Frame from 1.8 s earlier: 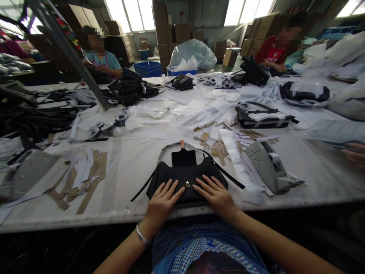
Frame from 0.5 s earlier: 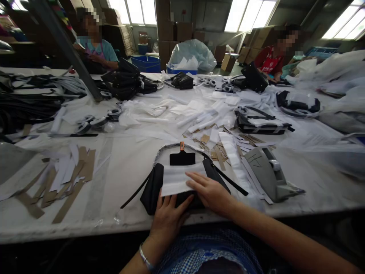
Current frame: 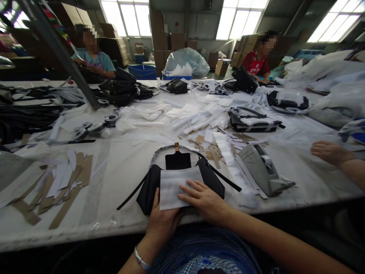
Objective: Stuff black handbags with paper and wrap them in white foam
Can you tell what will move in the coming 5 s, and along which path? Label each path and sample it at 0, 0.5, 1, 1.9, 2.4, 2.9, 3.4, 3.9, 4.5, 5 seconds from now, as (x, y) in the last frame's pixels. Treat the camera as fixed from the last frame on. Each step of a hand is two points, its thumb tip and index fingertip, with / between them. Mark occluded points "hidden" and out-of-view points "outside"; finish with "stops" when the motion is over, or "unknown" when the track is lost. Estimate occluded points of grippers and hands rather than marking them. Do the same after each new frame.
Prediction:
left hand: (183, 209)/(186, 196) (181, 200)/(183, 184) (177, 199)/(178, 185) (178, 199)/(182, 190) (178, 204)/(185, 193) (184, 210)/(187, 194) (185, 210)/(186, 194) (182, 210)/(184, 196) (182, 210)/(186, 194) (180, 211)/(186, 200)
right hand: (195, 206)/(178, 197) (195, 207)/(179, 197) (189, 208)/(182, 186) (186, 212)/(183, 190) (185, 218)/(182, 186) (179, 156)/(177, 150) (190, 185)/(176, 186) (185, 189)/(176, 186) (187, 186)/(176, 186) (184, 181)/(174, 180)

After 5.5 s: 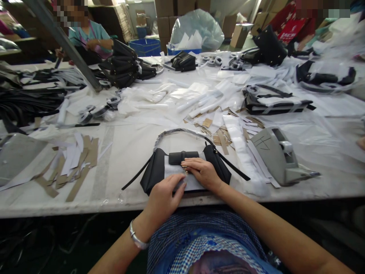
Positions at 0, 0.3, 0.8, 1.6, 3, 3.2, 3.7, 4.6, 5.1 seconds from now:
black handbag with gold clasp: (185, 170) (187, 169) (192, 169) stops
left hand: (184, 184)/(186, 177) (187, 170)/(186, 167) (189, 168)/(185, 169) (186, 164)/(183, 167) (187, 168)/(185, 168) (189, 166)/(187, 167) (187, 168)/(193, 169) (185, 171)/(187, 172) (187, 170)/(189, 171)
right hand: (187, 168)/(180, 165) (187, 167)/(181, 165) (186, 169)/(182, 166) (187, 169)/(182, 166) (187, 170)/(182, 168) (186, 171)/(182, 169) (187, 170)/(181, 168) (187, 171)/(182, 170) (186, 172)/(183, 172)

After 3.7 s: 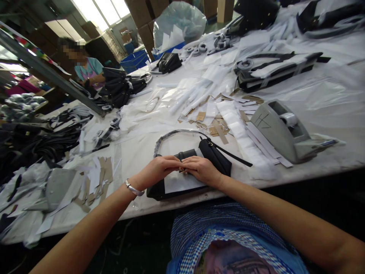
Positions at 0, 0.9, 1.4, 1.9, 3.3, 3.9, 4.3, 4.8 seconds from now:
left hand: (179, 169)/(187, 168) (181, 171)/(185, 171) (182, 170)/(186, 170) (182, 171)/(185, 170) (182, 170)/(185, 170) (183, 171)/(186, 174) (183, 174)/(185, 176) (186, 173)/(186, 173)
right hand: (183, 170)/(178, 169) (184, 170)/(179, 170) (184, 172)/(181, 173) (182, 173)/(179, 171) (182, 177)/(181, 164) stops

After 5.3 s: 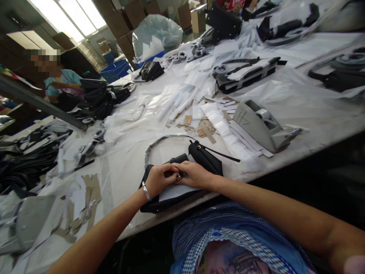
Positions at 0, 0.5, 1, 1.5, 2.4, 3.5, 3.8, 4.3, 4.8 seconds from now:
black handbag with gold clasp: (181, 177) (181, 177) (181, 178) (182, 177) (181, 178) (178, 181) (178, 179) (178, 177) (175, 181)
left hand: (177, 174)/(178, 173) (178, 175)/(176, 174) (175, 179)/(177, 178) (179, 181)/(179, 183) (170, 175)/(169, 177) (185, 206)/(184, 193) (176, 202)/(183, 188) (180, 200)/(181, 185) (176, 201)/(181, 185)
right hand: (176, 183)/(170, 169) (176, 182)/(170, 171) (176, 184)/(173, 176) (176, 189)/(169, 173) (178, 186)/(168, 172) (178, 184)/(168, 173) (182, 183)/(171, 177) (180, 181)/(176, 182) (177, 180)/(178, 179)

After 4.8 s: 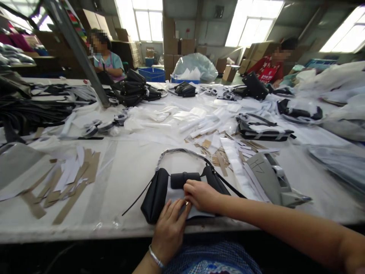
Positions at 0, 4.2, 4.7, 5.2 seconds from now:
black handbag with gold clasp: (185, 196) (189, 172) (189, 172) (187, 177)
white foam strip: hidden (201, 110) (202, 105) (196, 133)
right hand: (187, 195)/(187, 195) (192, 118)/(194, 116) (195, 111)/(196, 112) (218, 133)/(208, 133)

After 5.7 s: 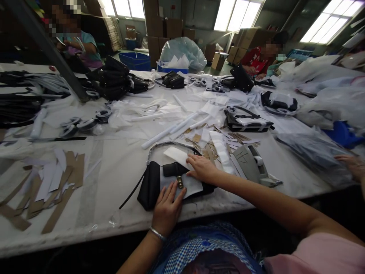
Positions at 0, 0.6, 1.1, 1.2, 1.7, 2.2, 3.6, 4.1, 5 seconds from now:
white foam strip: (181, 158) (178, 185) (180, 183) (181, 185) (183, 182) (184, 183) (184, 180) (183, 181) (182, 183)
left hand: (178, 199)/(187, 189) (179, 202)/(185, 191) (180, 202)/(186, 192) (179, 204)/(186, 195) (183, 196)/(186, 181) (184, 196)/(186, 181) (177, 196)/(187, 181) (182, 198)/(187, 180) (185, 194)/(194, 182)
right hand: (188, 172)/(185, 163) (194, 195)/(178, 188) (195, 194)/(180, 186) (195, 195)/(180, 186) (185, 160)/(179, 162) (167, 130)/(163, 127) (216, 198)/(211, 195) (214, 198)/(209, 195) (220, 196)/(220, 183)

